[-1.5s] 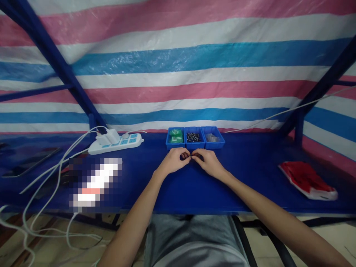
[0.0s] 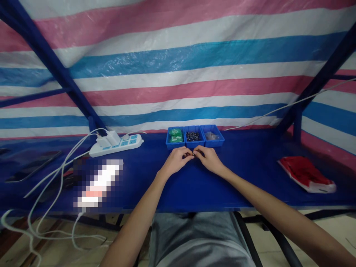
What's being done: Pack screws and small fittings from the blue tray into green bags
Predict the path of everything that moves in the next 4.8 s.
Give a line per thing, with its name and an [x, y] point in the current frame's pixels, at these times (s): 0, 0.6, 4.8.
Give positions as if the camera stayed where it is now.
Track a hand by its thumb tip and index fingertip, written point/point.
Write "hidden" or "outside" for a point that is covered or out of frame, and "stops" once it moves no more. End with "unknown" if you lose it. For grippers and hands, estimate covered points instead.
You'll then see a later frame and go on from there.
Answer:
left hand: [193, 157]/[193, 157] [192, 153]/[194, 153] [185, 152]/[187, 150]

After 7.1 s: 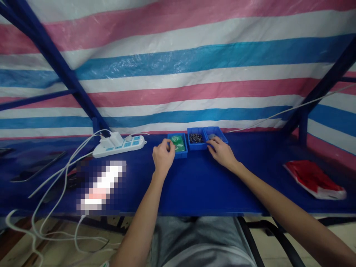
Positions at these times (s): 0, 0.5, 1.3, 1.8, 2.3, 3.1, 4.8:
blue plastic bin: [177, 145] [177, 147] [178, 157] [179, 158] [179, 153] [194, 153] [196, 146]
pile of green bags: [178, 143] [177, 145] [178, 156] [179, 156] [186, 155] hidden [202, 166]
left hand: [172, 144]/[172, 144] [168, 144]/[167, 136] [167, 151]/[164, 150] [175, 156]/[164, 150] [186, 161]/[166, 148] [198, 167]/[184, 147] [190, 161]/[177, 143]
right hand: [209, 146]/[206, 142] [194, 165]/[184, 154] [193, 160]/[190, 157] [194, 162]/[181, 153] [193, 166]/[183, 151] [195, 167]/[186, 151] [211, 187]/[202, 157]

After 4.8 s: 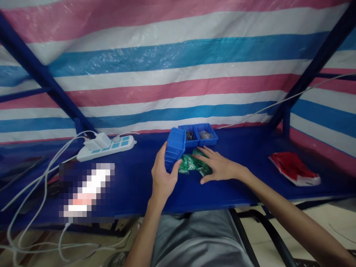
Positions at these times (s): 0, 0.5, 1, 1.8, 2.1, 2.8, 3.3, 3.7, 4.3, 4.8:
blue plastic bin: [175, 148] [155, 140] [169, 139] stops
left hand: [179, 161]/[166, 143] [155, 141]/[137, 132] [162, 133]/[162, 131] [183, 142]/[183, 138] [184, 145]/[184, 140] [184, 144]/[184, 141] [182, 140]/[183, 135] [192, 164]/[193, 154] [186, 160]/[184, 153] [191, 178]/[190, 167]
right hand: [202, 185]/[193, 155] [200, 159]/[195, 146] [204, 143]/[199, 140] [203, 144]/[198, 139] [203, 144]/[198, 139] [203, 145]/[198, 140] [202, 147]/[197, 144] [199, 168]/[195, 153] [205, 173]/[203, 159] [209, 170]/[205, 159]

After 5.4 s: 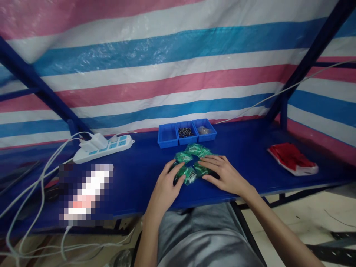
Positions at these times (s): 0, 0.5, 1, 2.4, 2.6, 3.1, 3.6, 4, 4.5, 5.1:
left hand: [184, 174]/[185, 164] [186, 161]/[187, 155] [185, 157]/[183, 150] [206, 181]/[201, 165] [209, 182]/[203, 167] [197, 178]/[194, 166] [181, 150]/[182, 143] [182, 140]/[184, 137] [181, 141]/[182, 138] [179, 137]/[181, 137]
right hand: [204, 175]/[198, 163] [211, 161]/[206, 157] [194, 156]/[189, 150] [211, 168]/[205, 157] [214, 168]/[205, 160] [210, 173]/[202, 161] [208, 145]/[204, 139] [207, 131]/[208, 128] stops

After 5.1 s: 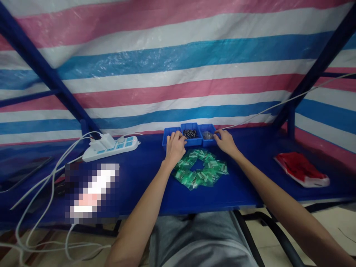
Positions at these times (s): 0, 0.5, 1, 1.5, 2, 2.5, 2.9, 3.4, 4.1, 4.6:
blue plastic bin: [191, 135] [200, 134] [200, 139] [195, 144] [192, 143] [195, 138] [203, 127] [192, 135] stops
pile of dark screws: [190, 133] [199, 133] [200, 144] [196, 147] [195, 161] [197, 164] stops
left hand: [185, 141]/[186, 141] [191, 145]/[192, 144] [197, 169]/[189, 154] [199, 172]/[190, 158] [198, 172]/[190, 159] [197, 170]/[191, 157] [197, 146]/[198, 140] [192, 143]/[188, 141] [183, 143]/[185, 138] [184, 142]/[186, 141]
right hand: [215, 135]/[214, 133] [208, 130]/[202, 134] [207, 142]/[206, 130] [202, 152]/[202, 132] [203, 155]/[200, 132] [207, 151]/[206, 131] [213, 130]/[214, 122] [217, 136]/[215, 135] stops

